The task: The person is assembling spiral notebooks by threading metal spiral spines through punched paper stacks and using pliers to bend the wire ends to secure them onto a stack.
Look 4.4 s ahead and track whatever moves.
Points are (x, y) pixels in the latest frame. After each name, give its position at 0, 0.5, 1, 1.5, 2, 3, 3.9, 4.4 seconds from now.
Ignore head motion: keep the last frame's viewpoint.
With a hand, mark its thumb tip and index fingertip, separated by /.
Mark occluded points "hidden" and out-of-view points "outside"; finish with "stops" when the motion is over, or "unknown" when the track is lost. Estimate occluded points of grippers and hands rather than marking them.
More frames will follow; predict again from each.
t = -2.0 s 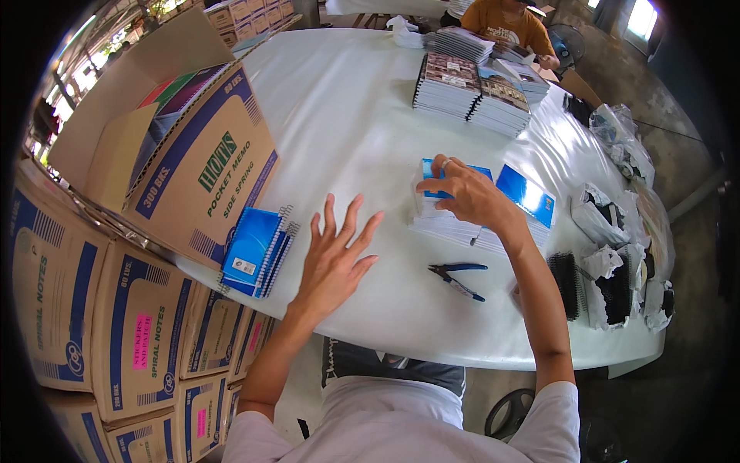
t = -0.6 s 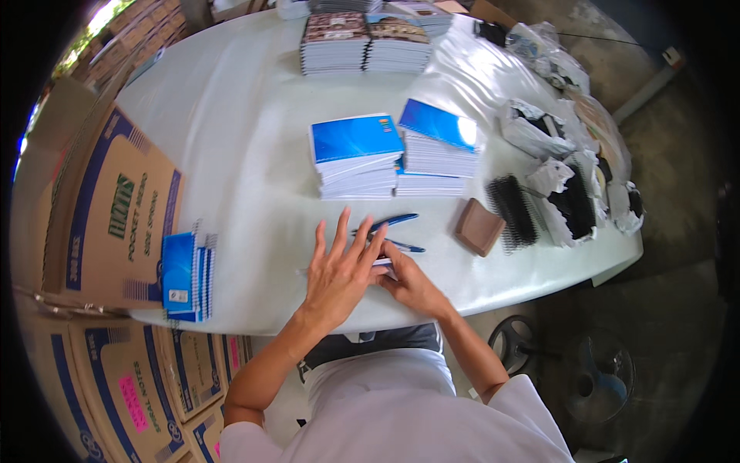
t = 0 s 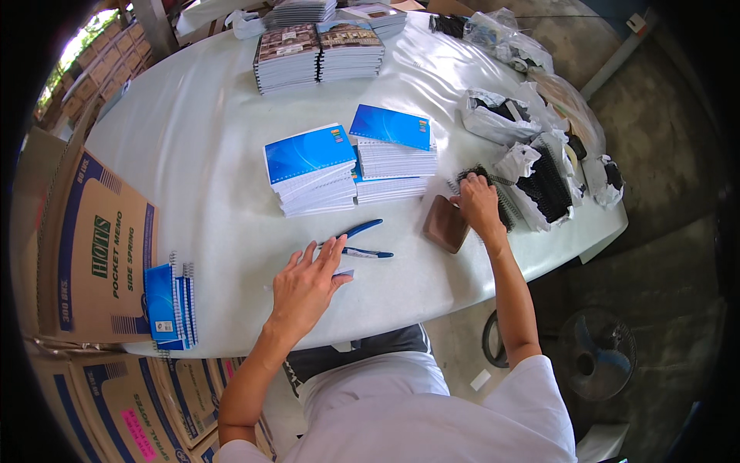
brown pad: (446, 223) (446, 223) (446, 223) (446, 223) (446, 223) (439, 232) (361, 263) (346, 267)
metal spiral coil: (468, 183) (378, 253) (377, 253) (381, 251) (383, 257) (381, 274) (380, 282) (384, 282)
left hand: (348, 278)/(342, 235) (348, 274)/(345, 235) (347, 272)/(346, 231) (348, 276)/(347, 237) (348, 279)/(346, 240) (346, 292)/(354, 266) (336, 293)/(325, 231) (330, 288)/(315, 226)
right hand: (462, 196)/(464, 190) (386, 257)/(376, 246) (375, 255)/(366, 248) (368, 258)/(356, 252) (372, 267)/(364, 257) (435, 245)/(414, 225) (389, 263)/(352, 257) (363, 265)/(342, 260)

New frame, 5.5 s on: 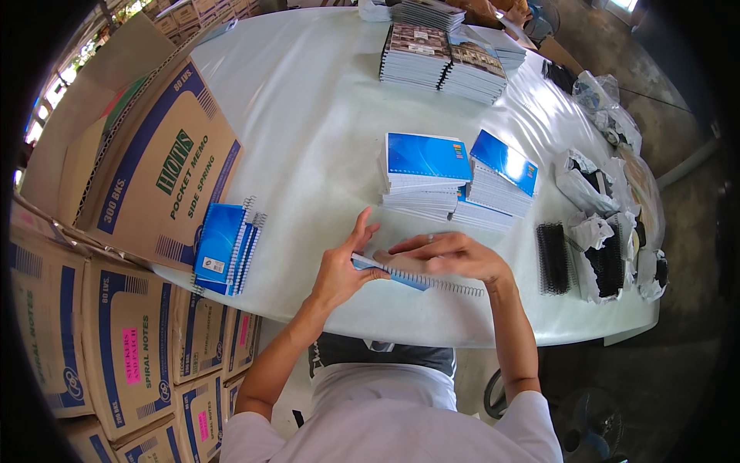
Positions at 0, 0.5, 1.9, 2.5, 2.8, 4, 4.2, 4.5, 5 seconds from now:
blue-handled pliers: hidden hidden (432, 245) (387, 294) (425, 247) (432, 251) stops
brown pad: (402, 260) (385, 250) (514, 273) stops
blue pocket notebook: (390, 272) (395, 271) (366, 243) (356, 242) (265, 218) (217, 248) stops
metal spiral coil: (427, 281) (414, 274) (376, 231) (375, 237) (280, 215) (238, 245) stops
left hand: (390, 280)/(365, 206) (384, 273)/(352, 204) (361, 265)/(352, 230) (352, 266)/(357, 226) (275, 257)/(260, 216) (277, 261)/(288, 234) (292, 260)/(310, 236) (303, 263)/(324, 239) (312, 265)/(336, 245)
right hand: (426, 270)/(403, 257) (403, 259)/(392, 249) (432, 260)/(429, 234) (388, 298)/(373, 284) (421, 258)/(419, 230) (409, 183)/(390, 167) stops

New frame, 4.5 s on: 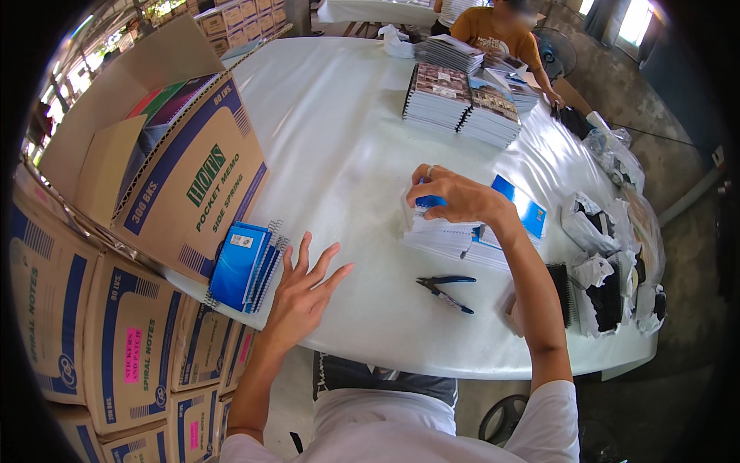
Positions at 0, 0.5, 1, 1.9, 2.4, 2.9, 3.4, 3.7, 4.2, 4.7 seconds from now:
blue pocket notebook: (446, 197) (449, 199) (446, 200) (402, 305) stops
metal spiral coil: hidden hidden hidden hidden (555, 272) (543, 277) (457, 312) (460, 308) (464, 316) (466, 318)
left hand: (325, 288)/(349, 268) (333, 291)/(359, 274) (357, 289)/(378, 267) (394, 306)/(384, 259) (427, 318)/(445, 286) (430, 315)/(443, 283) (429, 314)/(441, 282) (428, 313)/(441, 281) (427, 316)/(439, 290) (427, 313)/(440, 292)
right hand: (428, 221)/(413, 207) (430, 219)/(412, 207) (434, 197)/(416, 186) (415, 314)/(423, 300) (546, 274)/(553, 277) (544, 278)/(543, 272) (455, 317)/(449, 310) (456, 311)/(448, 298) (444, 316)/(447, 301) (446, 319)/(449, 309)

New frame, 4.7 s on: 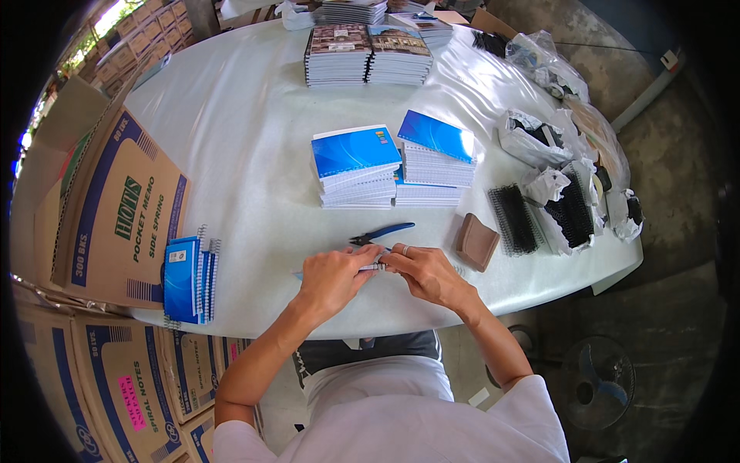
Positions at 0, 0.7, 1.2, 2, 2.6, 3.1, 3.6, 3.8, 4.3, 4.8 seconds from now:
brown pad: (476, 242) (474, 241) (383, 265) (359, 238) (357, 236) (349, 239) (397, 221) (454, 228) (451, 237) (451, 237)
blue pocket notebook: (338, 270) (338, 280) (332, 272) (334, 255) (340, 251) (347, 251) (353, 253) stops
metal spiral coil: (412, 267) (411, 283) (402, 281) (381, 256) (374, 252) (373, 254) (367, 244) (376, 247) (369, 252) (377, 247)
left hand: (371, 273)/(378, 247) (373, 297)/(387, 264) (364, 287)/(364, 221) (344, 265)/(340, 201) (342, 257)/(310, 191) (350, 260)/(313, 198) (345, 257)/(343, 228) (346, 261)/(351, 240) (347, 263)/(351, 241) (348, 255)/(347, 231)
right hand: (392, 273)/(390, 263) (469, 276)/(464, 230) (403, 265)/(378, 257) (372, 245)/(358, 238) (368, 233)/(355, 231) (365, 239)/(355, 234) (408, 231)/(399, 217) (443, 237)/(450, 208) (358, 261)/(355, 251) (359, 254)/(357, 243)

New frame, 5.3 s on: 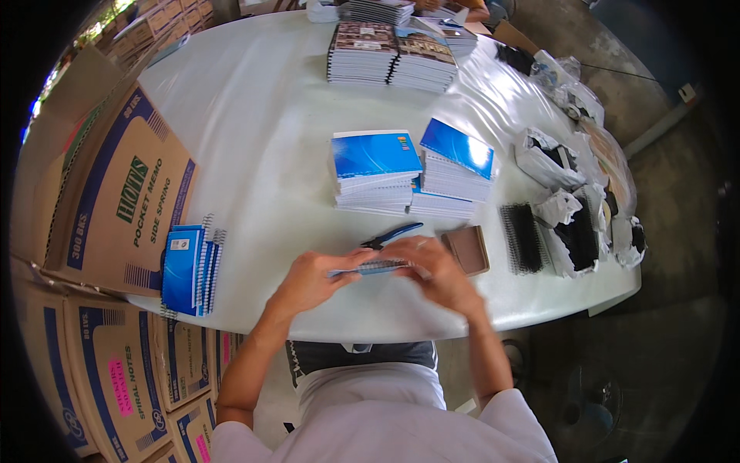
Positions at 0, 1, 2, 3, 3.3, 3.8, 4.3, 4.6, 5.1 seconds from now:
blue-handled pliers: (390, 238) hidden hidden (350, 280) (345, 283) (403, 256) stops
brown pad: (466, 250) (371, 254) (385, 240) (488, 258) stops
blue pocket notebook: (370, 269) (358, 272) (367, 272) (322, 240) (319, 244) (189, 258) (181, 265) stops
metal spiral coil: (391, 265) (383, 279) (379, 270) (336, 240) (327, 242) (204, 254) (200, 258) stops
left hand: (355, 279)/(370, 249) (355, 279)/(329, 213) (348, 276)/(341, 227) (326, 270)/(317, 234) (310, 270)/(297, 234) (205, 299)/(183, 251) (279, 261)/(288, 228) (285, 260)/(297, 227) (301, 250)/(311, 215)
right hand: (404, 274)/(401, 250) (381, 271)/(363, 253) (392, 262)/(393, 231) (349, 297)/(340, 273) (353, 290)/(339, 278) (384, 215)/(369, 196) (365, 181)/(344, 170) (368, 171)/(345, 164) (368, 165)/(345, 154)

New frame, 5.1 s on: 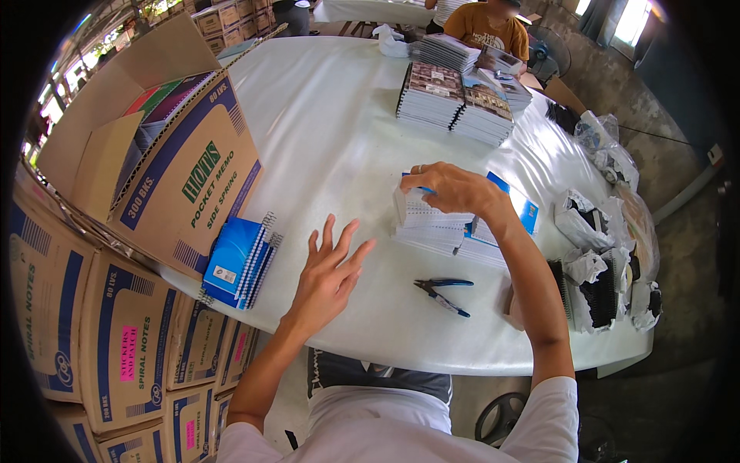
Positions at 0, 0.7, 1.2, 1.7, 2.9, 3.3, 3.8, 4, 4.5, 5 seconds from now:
blue pocket notebook: (438, 188) (432, 188) (431, 190) (466, 178) (399, 304) stops
metal spiral coil: hidden hidden hidden hidden hidden (539, 272) (539, 282) (458, 305) (455, 307) (463, 304)
left hand: (354, 270)/(371, 240) (394, 225)/(390, 182) (397, 218)/(388, 177) (449, 235)/(456, 190) (412, 313)/(431, 279) (412, 309)/(434, 289) (421, 311)/(434, 283) (422, 308)/(435, 281) (422, 306)/(434, 278) (425, 311)/(437, 285)
right hand: (426, 204)/(406, 190) (423, 206)/(412, 192) (422, 203)/(414, 191) (481, 174)/(485, 174) (468, 295)/(475, 284) (539, 267)/(543, 268) (537, 268)/(539, 264) (468, 304)/(467, 292) (446, 311)/(444, 301) (442, 308)/(443, 294)

